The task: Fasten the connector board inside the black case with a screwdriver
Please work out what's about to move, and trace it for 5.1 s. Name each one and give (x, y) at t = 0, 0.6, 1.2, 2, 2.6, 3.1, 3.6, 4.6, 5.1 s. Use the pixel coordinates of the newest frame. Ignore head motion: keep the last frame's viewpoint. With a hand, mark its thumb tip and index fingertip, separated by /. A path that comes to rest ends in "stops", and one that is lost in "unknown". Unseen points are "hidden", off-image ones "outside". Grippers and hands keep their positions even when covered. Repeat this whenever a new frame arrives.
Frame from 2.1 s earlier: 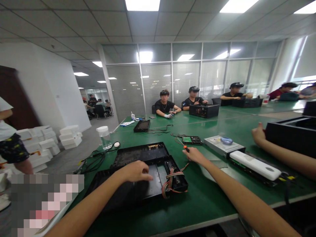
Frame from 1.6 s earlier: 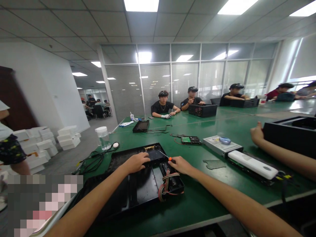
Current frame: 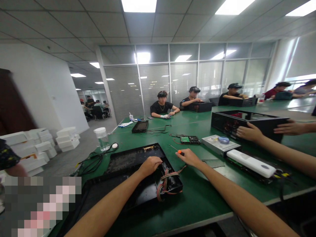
orange-handled screwdriver: (179, 152) (180, 152) (175, 151) (172, 155) (162, 152) (161, 152) (167, 153) (171, 182) (187, 200)
black case panel with ribbon cables: (131, 188) (131, 188) (131, 188) (131, 188) (131, 188) (131, 188) (131, 188) (131, 189) (139, 191)
left hand: (161, 163)/(163, 164) (161, 163)/(163, 164) (161, 164)/(163, 165) (160, 165)/(162, 165) (160, 165)/(162, 165) (160, 165)/(162, 165) (160, 165)/(162, 165) (145, 170)/(147, 165) (139, 165)/(140, 164)
right hand: (177, 154)/(180, 159) (177, 153)/(180, 158) (178, 158)/(178, 153) (178, 146)/(178, 150) (161, 145)/(163, 144) (159, 149)/(162, 144) (171, 145)/(174, 150) (171, 187)/(172, 183) (193, 197)/(189, 198)

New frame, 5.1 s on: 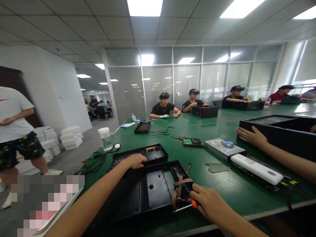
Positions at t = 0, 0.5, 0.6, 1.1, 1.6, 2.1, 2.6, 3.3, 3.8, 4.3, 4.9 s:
orange-handled screwdriver: (192, 204) (185, 174) (184, 169) (180, 152) (179, 154) (178, 154) (175, 157) (176, 156) (176, 155) (175, 153) (171, 156)
black case panel with ribbon cables: (143, 192) (132, 162) (130, 158) stops
black case panel with tan connector board: (140, 157) (138, 165) (137, 176) (139, 179) (140, 182) (136, 186) stops
left hand: (143, 167)/(144, 165) (143, 189)/(144, 185) (141, 202)/(143, 197) (142, 208)/(145, 195) (164, 166)/(165, 166) (163, 164)/(163, 165) (163, 165)/(163, 167) (162, 161)/(162, 163) (162, 165)/(162, 167) (161, 168)/(162, 170) (160, 168)/(164, 160)
right hand: (198, 201)/(193, 202) (167, 164)/(162, 160) (169, 163)/(162, 158) (180, 154)/(179, 155) (176, 155)/(180, 159) (176, 155)/(179, 159) (173, 159)/(176, 162) (173, 157)/(176, 161) (174, 156)/(177, 160) (177, 158)/(176, 156) (176, 147)/(175, 149)

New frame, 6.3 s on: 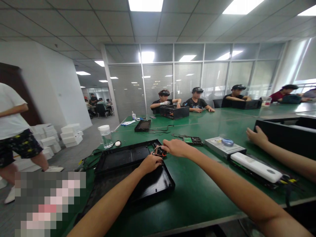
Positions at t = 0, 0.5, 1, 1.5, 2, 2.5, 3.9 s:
orange-handled screwdriver: (164, 153) (165, 153) (184, 141) (182, 144) (182, 143) (190, 145) (187, 152)
black case panel with ribbon cables: (130, 157) (130, 157) (130, 157) (130, 157) (130, 157) (130, 157) (134, 183)
left hand: (161, 164)/(162, 164) (161, 164)/(162, 164) (162, 164)/(164, 166) (163, 164)/(165, 165) (164, 168)/(165, 170) (164, 160)/(163, 157) (138, 203)/(136, 197)
right hand: (162, 147)/(166, 146) (164, 147)/(169, 148) (193, 142)/(190, 145) (190, 144)/(189, 148) (191, 144)/(189, 147) (179, 151)/(180, 151) (190, 154)/(189, 155)

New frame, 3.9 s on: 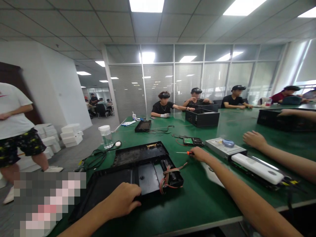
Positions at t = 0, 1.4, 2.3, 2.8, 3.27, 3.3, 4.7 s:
orange-handled screwdriver: (188, 153) (175, 161) (178, 157) (177, 157) (178, 157) (178, 157) (172, 156)
left hand: (139, 204)/(137, 197) (155, 161)/(155, 161) (161, 162)/(164, 161) (161, 162)/(164, 160) (163, 162)/(164, 163) (163, 162)/(165, 163) (161, 164)/(164, 165)
right hand: (190, 154)/(189, 155) (174, 166)/(178, 170) (177, 162)/(181, 164) (178, 162)/(181, 165) (178, 161)/(181, 164) (178, 161)/(181, 164) (176, 149)/(179, 152)

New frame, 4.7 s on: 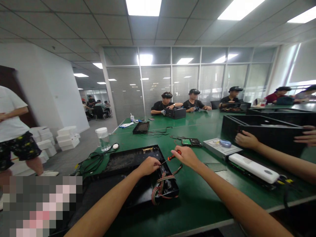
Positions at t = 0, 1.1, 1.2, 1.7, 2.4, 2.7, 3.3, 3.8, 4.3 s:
orange-handled screwdriver: (169, 159) (161, 155) (162, 155) (175, 156) (174, 161) (175, 213) (174, 181) (171, 165) (177, 161)
black case panel with ribbon cables: (128, 190) (128, 190) (128, 190) (128, 190) (126, 190) (127, 192) (129, 180) (127, 159) (128, 161)
black case panel with tan connector board: (134, 159) (134, 159) (134, 159) (134, 159) (134, 159) (135, 158) (133, 152) (130, 184) (133, 183)
left hand: (159, 167)/(162, 168) (158, 168)/(159, 169) (159, 168)/(160, 168) (158, 168)/(161, 167) (140, 177)/(140, 175) (138, 165)/(138, 160) (136, 162)/(135, 160) (132, 204)/(132, 202) (147, 172)/(146, 162)
right hand: (173, 152)/(176, 155) (157, 147)/(164, 147) (158, 147)/(165, 146) (182, 145)/(181, 152) (170, 165)/(175, 168) (175, 206)/(173, 201) (174, 180)/(172, 181) (172, 161)/(166, 157) (176, 161)/(174, 161)

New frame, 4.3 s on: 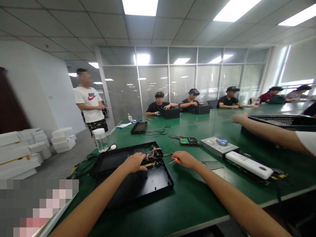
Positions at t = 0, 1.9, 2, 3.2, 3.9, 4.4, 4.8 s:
orange-handled screwdriver: (175, 160) (178, 153) (176, 152) (174, 159) (170, 157) (167, 158) (168, 159)
right hand: (175, 160)/(173, 160) (177, 156)/(176, 156) (177, 156)/(176, 155) (177, 152)/(180, 156) (171, 150)/(175, 153) (166, 151)/(171, 152) (165, 152)/(171, 151)

